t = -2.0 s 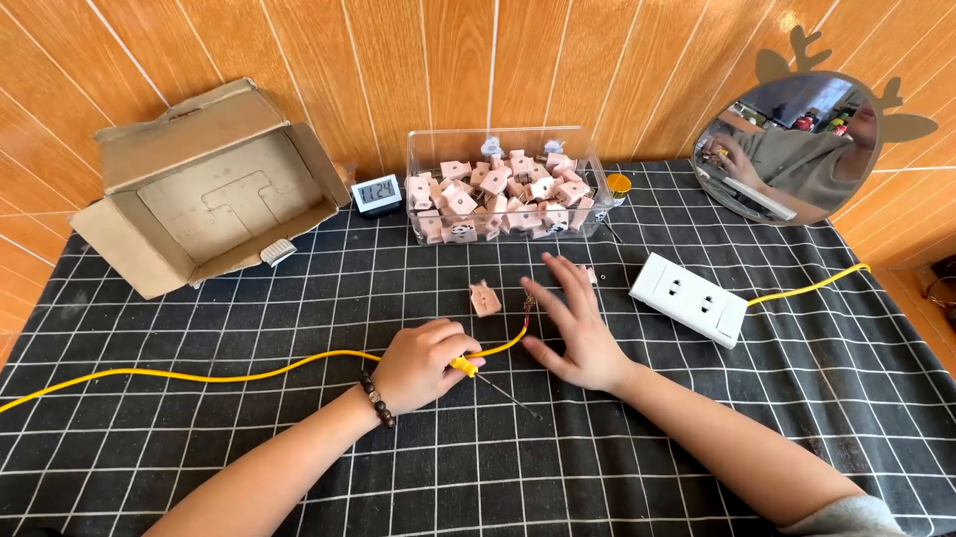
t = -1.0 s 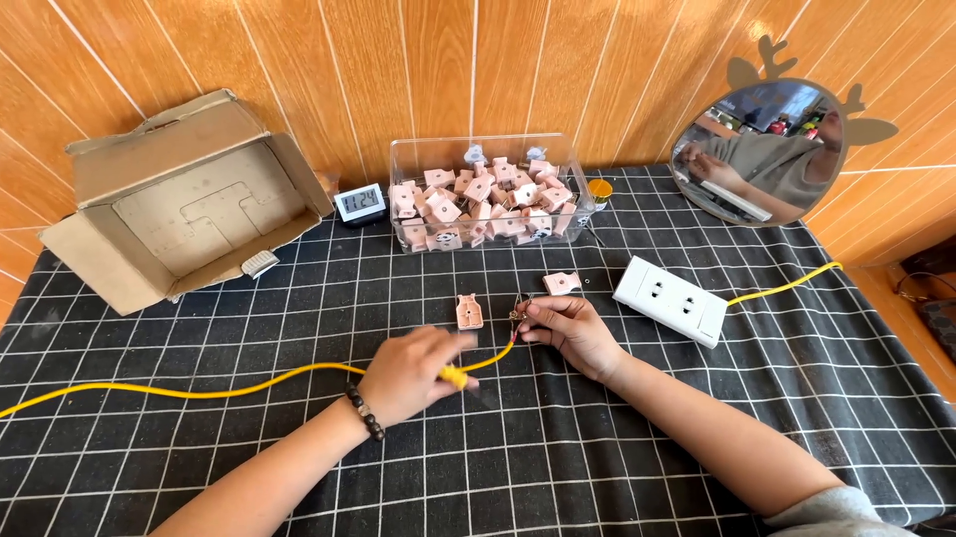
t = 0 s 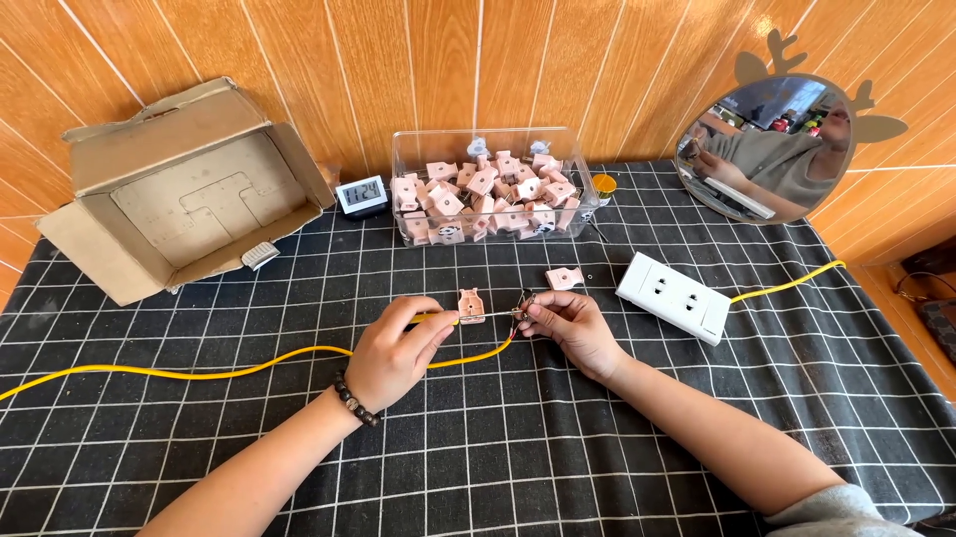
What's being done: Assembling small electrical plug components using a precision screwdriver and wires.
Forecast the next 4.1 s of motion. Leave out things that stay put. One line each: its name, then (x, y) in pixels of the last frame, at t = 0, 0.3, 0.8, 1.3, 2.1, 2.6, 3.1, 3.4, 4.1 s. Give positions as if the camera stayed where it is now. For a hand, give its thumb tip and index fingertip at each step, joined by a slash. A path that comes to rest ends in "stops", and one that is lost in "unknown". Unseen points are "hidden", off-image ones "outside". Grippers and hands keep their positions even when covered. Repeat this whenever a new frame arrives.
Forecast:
yellow-handled screwdriver: (451, 321) (451, 322) (448, 321) (449, 327) (456, 365) (459, 361) (451, 320) stops
yellow cable with stripped end: (246, 371) (242, 372) (228, 375) (230, 372) (233, 376) (241, 377) stops
metal plug prong: (524, 306) (524, 306) (523, 303) (524, 306) (543, 288) (505, 294) stops
left hand: (447, 327)/(457, 317) (447, 328)/(454, 318) (437, 321)/(449, 312) (444, 320)/(449, 318) (455, 363)/(459, 353) (474, 373)/(473, 339) (444, 327)/(455, 317) stops
right hand: (530, 306)/(522, 305) (529, 305)/(523, 304) (528, 308)/(524, 305) (528, 307)/(524, 305) (548, 291)/(540, 289) (532, 305)/(521, 304) (534, 304)/(525, 307) (529, 308)/(523, 309) (528, 311)/(526, 313)

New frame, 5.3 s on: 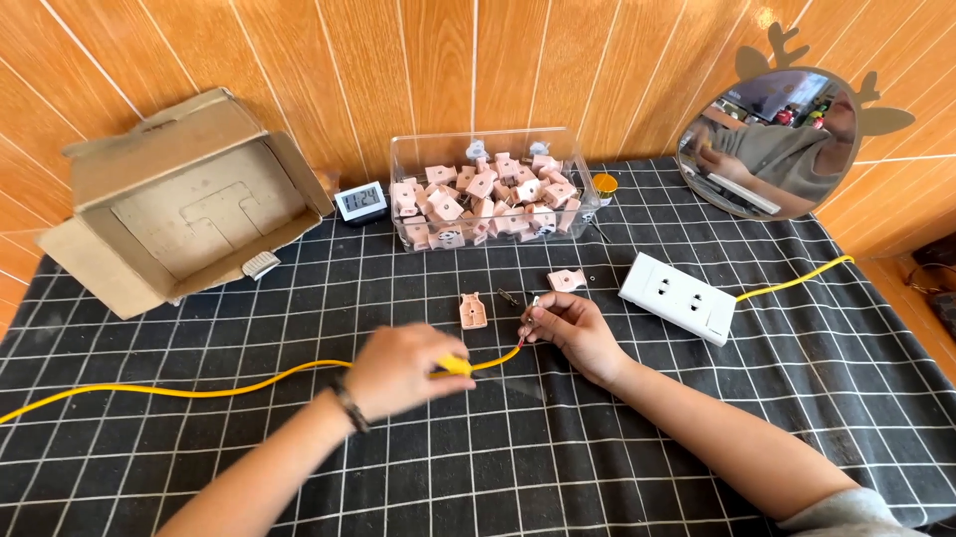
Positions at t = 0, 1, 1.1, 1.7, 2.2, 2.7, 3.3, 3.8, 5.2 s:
yellow-handled screwdriver: (462, 368) (485, 409) (483, 402) (466, 371) (467, 373) (473, 380) (475, 378) (448, 315) (470, 344)
yellow cable with stripped end: (246, 389) (232, 316) stops
pink plug base half: (566, 280) (566, 280) (566, 280) (535, 309) (511, 369) (511, 381) (510, 380) (539, 316) (540, 319)
metal plug prong: (530, 313) (508, 395) (501, 392) (490, 360) (494, 361) (500, 372) (498, 375) (532, 305) (530, 310)
left hand: (467, 377)/(466, 356) (484, 388)/(491, 384) (484, 385)/(489, 382) (469, 365)/(481, 359) (474, 368)/(487, 357) (477, 378)/(492, 365) (479, 375)/(492, 364) (448, 328)/(444, 307) (469, 357)/(473, 332)
right hand: (533, 310)/(530, 312) (512, 388)/(497, 368) (541, 332)/(525, 297) (551, 300)/(521, 303) (503, 381)/(500, 387) (496, 387)/(499, 396) (497, 387)/(495, 395) (533, 318)/(528, 303) (536, 324)/(531, 308)

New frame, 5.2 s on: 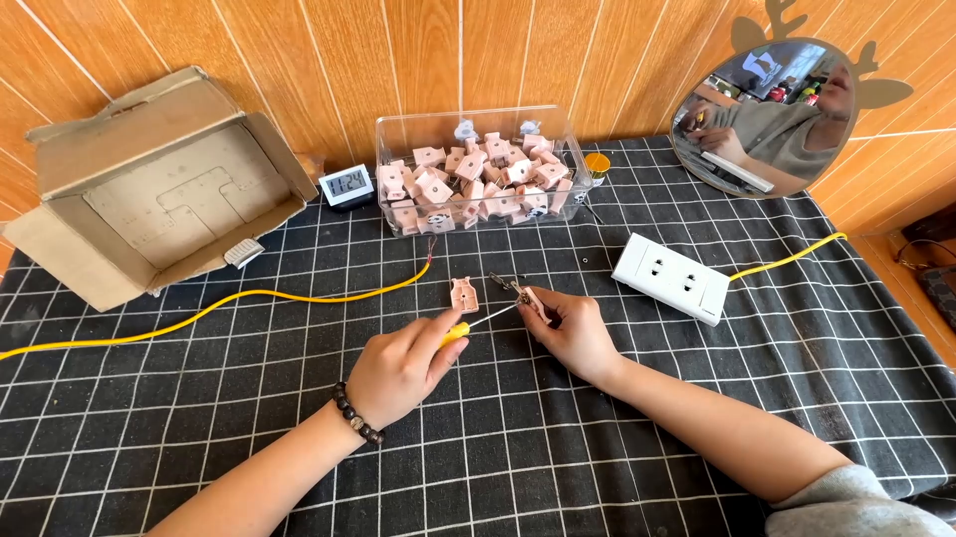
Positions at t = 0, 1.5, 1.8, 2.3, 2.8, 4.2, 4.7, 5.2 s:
yellow-handled screwdriver: (462, 330) (437, 304) (437, 301) (437, 378) (436, 398) (420, 331) (451, 323) (454, 328)
pink plug base half: (533, 303) (543, 280) (534, 288) (525, 319) (505, 344) (517, 317) (537, 292) (533, 298)
metal plug prong: (500, 282) (500, 282) (500, 282) (469, 330) (484, 356) (521, 311) (529, 281) (523, 287)
metal plug prong: (523, 294) (538, 267) (528, 273) (512, 297) (498, 331) (526, 308) (539, 278) (531, 285)
left hand: (461, 343)/(464, 317) (436, 310)/(440, 289) (443, 315)/(441, 288) (457, 339)/(472, 320) (466, 352)/(476, 345) (450, 326)/(451, 307) (450, 328)/(456, 308) (453, 333)/(454, 325)
right hand: (529, 308)/(524, 291) (544, 268)/(521, 278) (536, 274)/(518, 291) (526, 303)/(509, 327) (500, 342)/(494, 359) (511, 311)/(500, 326) (530, 291)/(523, 286) (524, 302)/(522, 292)

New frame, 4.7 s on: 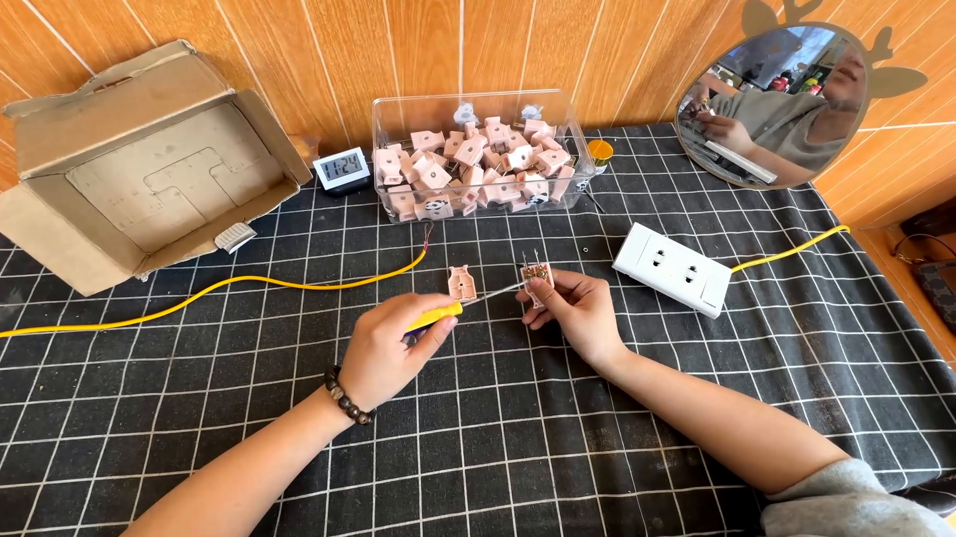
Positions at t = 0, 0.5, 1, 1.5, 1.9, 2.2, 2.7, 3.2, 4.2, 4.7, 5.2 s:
yellow-handled screwdriver: (450, 312) (452, 317) (458, 323) (446, 314) (449, 319) (457, 323) (451, 319) (455, 326) (420, 284) (411, 295) (402, 306)
pink plug base half: (538, 282) (533, 288) (530, 291) (526, 294) (525, 294) (524, 295) (527, 294) (526, 297) (531, 288) (523, 298) (523, 295)
pink plug cover half: (462, 283) (462, 283) (462, 283) (462, 283) (462, 283) (462, 283) (462, 283) (462, 283) (462, 283) (462, 283) (466, 312)
metal plug prong: (529, 270) (523, 276) (520, 280) (514, 283) (515, 282) (514, 284) (515, 283) (514, 287) (525, 276) (512, 284) (514, 279)
metal plug prong: (539, 267) (532, 274) (528, 278) (523, 280) (523, 279) (522, 280) (524, 280) (522, 284) (534, 273) (521, 280) (523, 277)
left hand: (449, 317)/(455, 297) (451, 323)/(452, 314) (461, 334)/(459, 311) (452, 326)/(447, 307) (453, 329)/(449, 316) (460, 337)/(469, 330) (453, 329)/(453, 315) (458, 336)/(452, 315) (418, 290)/(420, 279) (437, 316)/(438, 287) (465, 329)/(463, 300)
right hand: (531, 280)/(524, 275) (524, 292)/(522, 281) (524, 297)/(520, 282) (521, 297)/(513, 288) (521, 298)/(514, 287) (521, 302)/(517, 287) (521, 300)/(516, 288) (520, 303)/(513, 294) (529, 287)/(518, 285) (521, 289)/(504, 304) (523, 289)/(502, 292)

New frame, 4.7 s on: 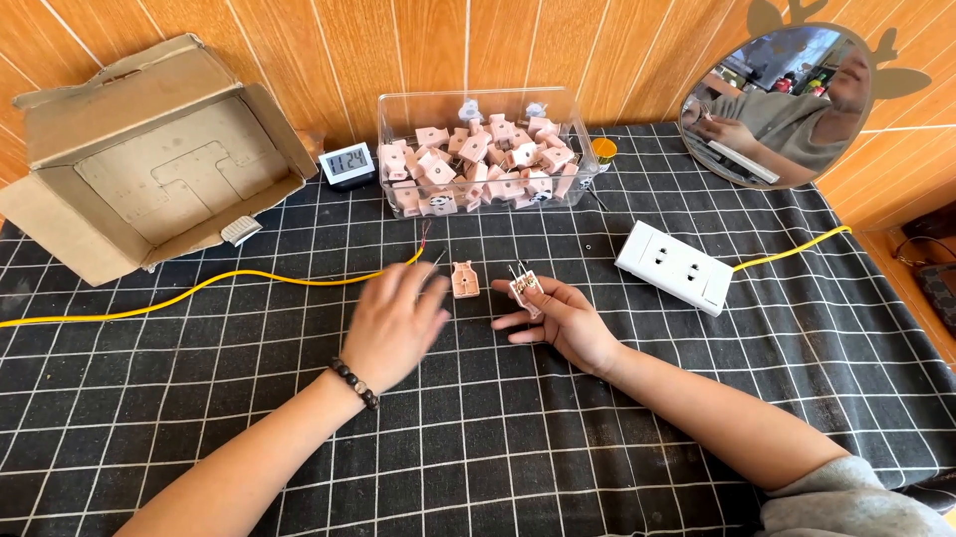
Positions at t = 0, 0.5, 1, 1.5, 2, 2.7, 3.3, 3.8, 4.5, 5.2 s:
pink plug base half: (527, 292) (527, 289) (520, 300) (520, 301) (527, 296) (515, 305) (512, 315) (528, 282) (560, 258) (547, 271)
pink plug cover half: (465, 280) (471, 306) (487, 294) (493, 299) (487, 295) (503, 305) (509, 313) (530, 281) (561, 257) (549, 271)
left hand: (442, 310)/(443, 280) (469, 323)/(467, 295) (484, 306)/(486, 269) (504, 331)/(494, 277) (494, 324)/(492, 276) (507, 332)/(507, 287) (512, 341)/(512, 299) (488, 307)/(490, 276) (492, 332)/(507, 304) (468, 321)/(482, 314)
right hand: (526, 283)/(509, 298) (528, 283)/(506, 286) (520, 298)/(502, 304) (516, 299)/(503, 305) (523, 293)/(508, 297) (521, 294)/(493, 298) (503, 324)/(492, 302) (527, 286)/(524, 260) (559, 259)/(569, 243) (545, 274)/(558, 250)

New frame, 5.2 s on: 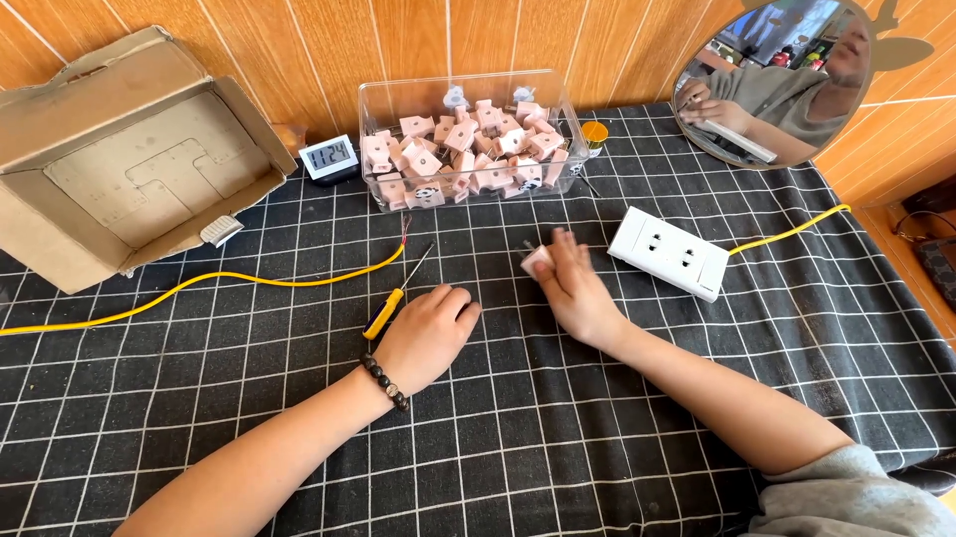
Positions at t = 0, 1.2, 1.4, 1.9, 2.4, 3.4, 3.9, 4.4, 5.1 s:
yellow-handled screwdriver: (396, 295) (396, 295) (396, 295) (396, 295) (396, 295) (396, 295) (405, 282) (404, 285) (460, 300)
pink plug base half: (538, 263) (496, 300) (496, 302) (479, 294) (489, 306) (489, 304) (519, 273) stops
pink plug cover half: (538, 263) (495, 300) (494, 302) (479, 294) (489, 306) (489, 304) (519, 273) stops
left hand: (458, 316)/(472, 309) (488, 307)/(488, 305) (488, 305)/(488, 304) (475, 298)/(444, 235) (483, 311)/(460, 246) (484, 309)/(456, 245) (403, 326)/(405, 279) (395, 282)/(403, 282) (463, 309)/(456, 303)
right hand: (535, 265)/(548, 240) (491, 324)/(486, 299) (489, 327)/(481, 302) (511, 301)/(503, 270) (524, 282)/(522, 274) (501, 317)/(486, 300) (521, 282)/(512, 275) (518, 277)/(515, 269) (513, 284)/(510, 275)

